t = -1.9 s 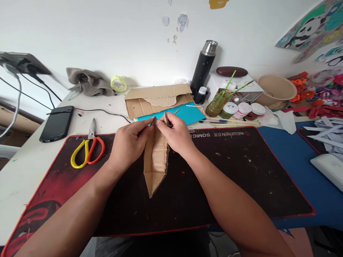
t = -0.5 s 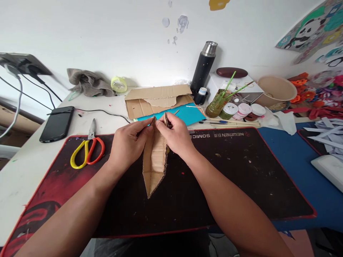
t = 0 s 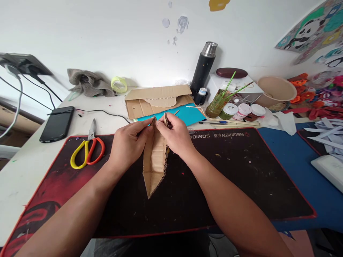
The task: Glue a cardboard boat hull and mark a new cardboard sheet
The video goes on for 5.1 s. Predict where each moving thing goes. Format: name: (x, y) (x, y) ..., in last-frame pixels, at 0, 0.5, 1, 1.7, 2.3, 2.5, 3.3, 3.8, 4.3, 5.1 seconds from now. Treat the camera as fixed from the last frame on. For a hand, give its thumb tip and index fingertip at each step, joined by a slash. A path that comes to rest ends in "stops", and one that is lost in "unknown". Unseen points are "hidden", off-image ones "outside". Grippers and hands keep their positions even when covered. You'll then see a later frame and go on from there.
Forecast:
cardboard boat hull: (155, 157) (155, 157) (155, 156) (152, 154) (155, 150) (154, 150) stops
left hand: (150, 127)/(154, 120) (150, 127)/(155, 120) (153, 128)/(155, 118) (148, 126)/(151, 116) (151, 125)/(150, 127) (150, 126)/(150, 128) (147, 123)/(148, 125) (150, 125)/(150, 129) (151, 126)/(152, 130) (151, 126)/(152, 133)
right hand: (157, 121)/(164, 128) (157, 120)/(164, 128) (157, 119)/(162, 126) (153, 118)/(157, 126) (156, 120)/(159, 123) (155, 120)/(158, 123) (153, 122)/(158, 127) (155, 122)/(160, 128) stops

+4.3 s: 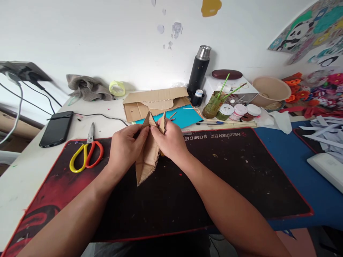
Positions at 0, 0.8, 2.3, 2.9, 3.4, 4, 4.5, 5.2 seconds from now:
cardboard boat hull: (149, 150) (150, 151) (151, 151) (151, 152) (151, 152) (150, 152) (152, 154) (149, 158)

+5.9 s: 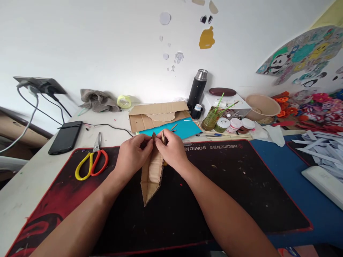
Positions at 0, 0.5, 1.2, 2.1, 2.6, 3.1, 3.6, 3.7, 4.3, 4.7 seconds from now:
cardboard boat hull: (153, 169) (153, 170) (150, 171) (152, 171) (151, 172) (148, 173) (151, 176) stops

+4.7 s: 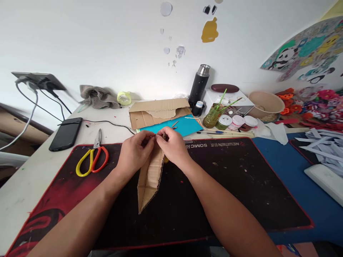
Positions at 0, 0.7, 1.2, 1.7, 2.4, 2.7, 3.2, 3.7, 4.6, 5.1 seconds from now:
cardboard boat hull: (152, 173) (150, 169) (152, 169) (154, 165) (153, 163) (154, 164) (152, 163) (152, 165) stops

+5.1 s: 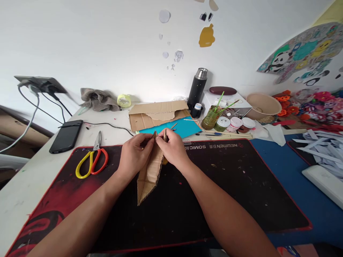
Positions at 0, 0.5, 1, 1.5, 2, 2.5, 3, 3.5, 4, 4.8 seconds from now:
cardboard boat hull: (151, 168) (151, 168) (151, 168) (152, 166) (151, 161) (151, 163) (150, 164) (148, 161) (149, 163) (150, 165)
left hand: (153, 139)/(154, 138) (153, 139)/(155, 139) (153, 140)/(155, 140) (153, 138)/(154, 136) (150, 138)/(151, 141) (152, 139)/(152, 142) (153, 140)/(151, 143) (148, 138)/(148, 140) (147, 137)/(147, 140) (148, 135)/(153, 139)

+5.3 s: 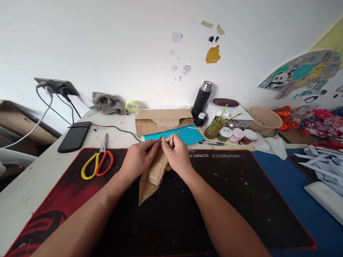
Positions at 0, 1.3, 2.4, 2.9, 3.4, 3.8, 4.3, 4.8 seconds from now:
cardboard boat hull: (154, 171) (156, 149) (159, 140) (156, 135) (156, 135) (156, 136) (157, 137) (158, 134)
left hand: (159, 144)/(162, 142) (158, 148)/(156, 146) (131, 129)/(155, 131) (149, 136)/(147, 129) (147, 133)/(145, 128) (148, 135)/(145, 128) (149, 135)/(145, 128) (150, 138)/(147, 132)
right hand: (164, 141)/(166, 145) (170, 131)/(170, 134) (180, 124)/(175, 130) (179, 126)/(171, 130) (175, 128)/(168, 132) (171, 128)/(169, 134) (172, 128)/(170, 134) (176, 125)/(177, 133)

